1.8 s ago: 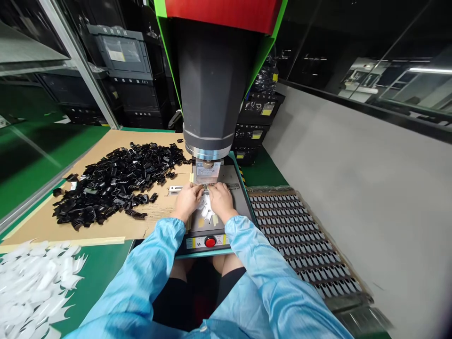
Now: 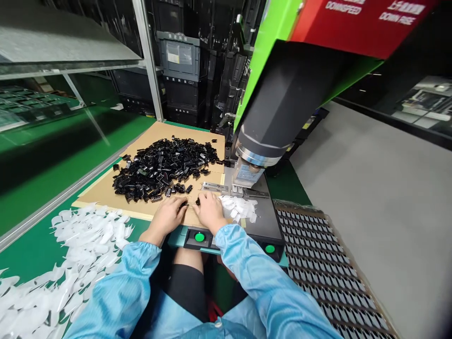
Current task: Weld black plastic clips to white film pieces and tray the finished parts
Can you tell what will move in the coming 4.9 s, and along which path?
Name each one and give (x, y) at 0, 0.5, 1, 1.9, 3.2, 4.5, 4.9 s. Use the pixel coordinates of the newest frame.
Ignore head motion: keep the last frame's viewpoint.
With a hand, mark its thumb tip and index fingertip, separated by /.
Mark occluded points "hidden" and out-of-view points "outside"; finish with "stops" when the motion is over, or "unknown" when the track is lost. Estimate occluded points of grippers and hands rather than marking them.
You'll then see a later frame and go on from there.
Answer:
black plastic clip: (185, 204) (218, 195) (240, 192) (237, 193) (237, 193) hidden (237, 212)
black plastic clip: (198, 202) (239, 194) (243, 192) (243, 194) (243, 194) (247, 191) (252, 212)
left hand: (186, 205)/(188, 199) (217, 199)/(216, 196) (239, 196)/(239, 190) (216, 221)/(216, 208) (215, 203)/(216, 199) unknown
right hand: (196, 204)/(200, 198) (239, 198)/(237, 193) (243, 197)/(242, 190) (262, 235)/(259, 225) (241, 221)/(239, 213) (242, 192)/(242, 190) (252, 217)/(250, 206)

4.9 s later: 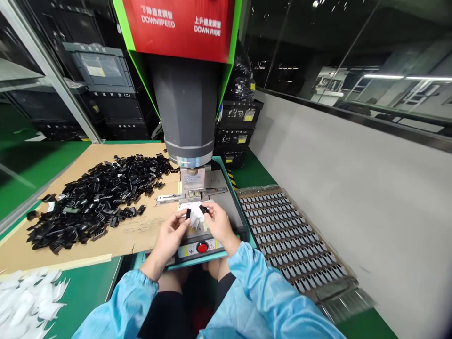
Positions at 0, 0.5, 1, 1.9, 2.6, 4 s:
black plastic clip: (188, 214) (198, 244) (198, 246) (196, 248) (196, 250) hidden
black plastic clip: (203, 209) (206, 243) (205, 244) (204, 247) (209, 248) (286, 295)
white film piece: hidden (204, 245) (203, 245) (202, 247) (209, 249) (285, 295)
left hand: (191, 219)/(188, 211) (200, 254)/(197, 242) (200, 254)/(197, 244) (201, 254)/(196, 247) (194, 250)/(197, 240) (223, 300)/(220, 296)
right hand: (205, 214)/(202, 204) (206, 250)/(205, 236) (203, 251)/(205, 239) (201, 253)/(204, 240) (211, 246)/(208, 237) (286, 300)/(287, 295)

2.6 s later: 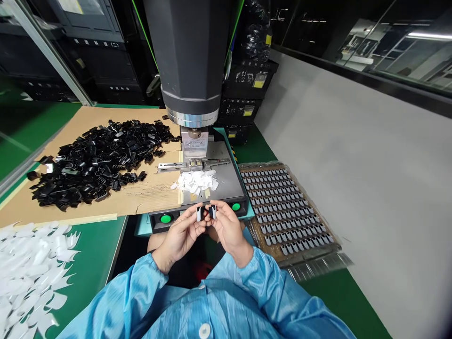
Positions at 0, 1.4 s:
black plastic clip: (213, 212) (279, 255)
white film piece: (213, 213) (279, 255)
left hand: (198, 214)/(201, 205) (224, 255)/(221, 253)
right hand: (215, 211)/(212, 203) (279, 259)/(280, 255)

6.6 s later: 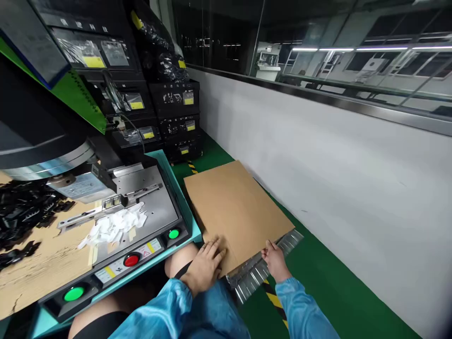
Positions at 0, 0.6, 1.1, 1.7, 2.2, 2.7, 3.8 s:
brown cardboard sheet: (237, 211) (235, 217) (231, 215) stops

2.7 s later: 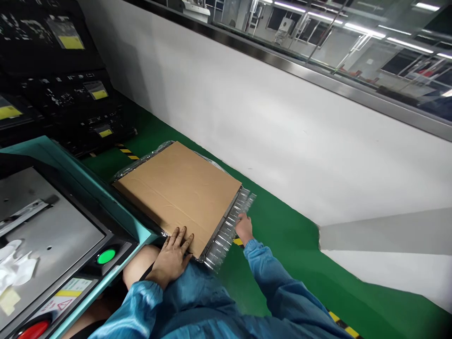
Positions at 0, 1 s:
right hand: (238, 222)/(238, 216) (268, 211)/(269, 208)

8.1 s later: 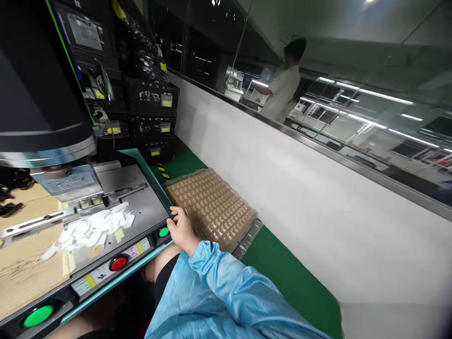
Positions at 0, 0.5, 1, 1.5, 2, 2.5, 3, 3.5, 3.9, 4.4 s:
white film piece: hidden hidden hidden hidden (118, 216) (115, 210) (85, 198) (82, 197) stops
white film piece: hidden hidden hidden hidden (128, 214) (136, 202) (99, 193) (94, 194) stops
right hand: (169, 220)/(171, 208) (175, 220)/(176, 209) (158, 211)/(158, 208) (137, 215)/(124, 213) (132, 214)/(128, 217) (140, 200)/(138, 202) (102, 195)/(96, 194) (98, 206)/(91, 195) (107, 216)/(119, 191) (99, 212)/(98, 196)

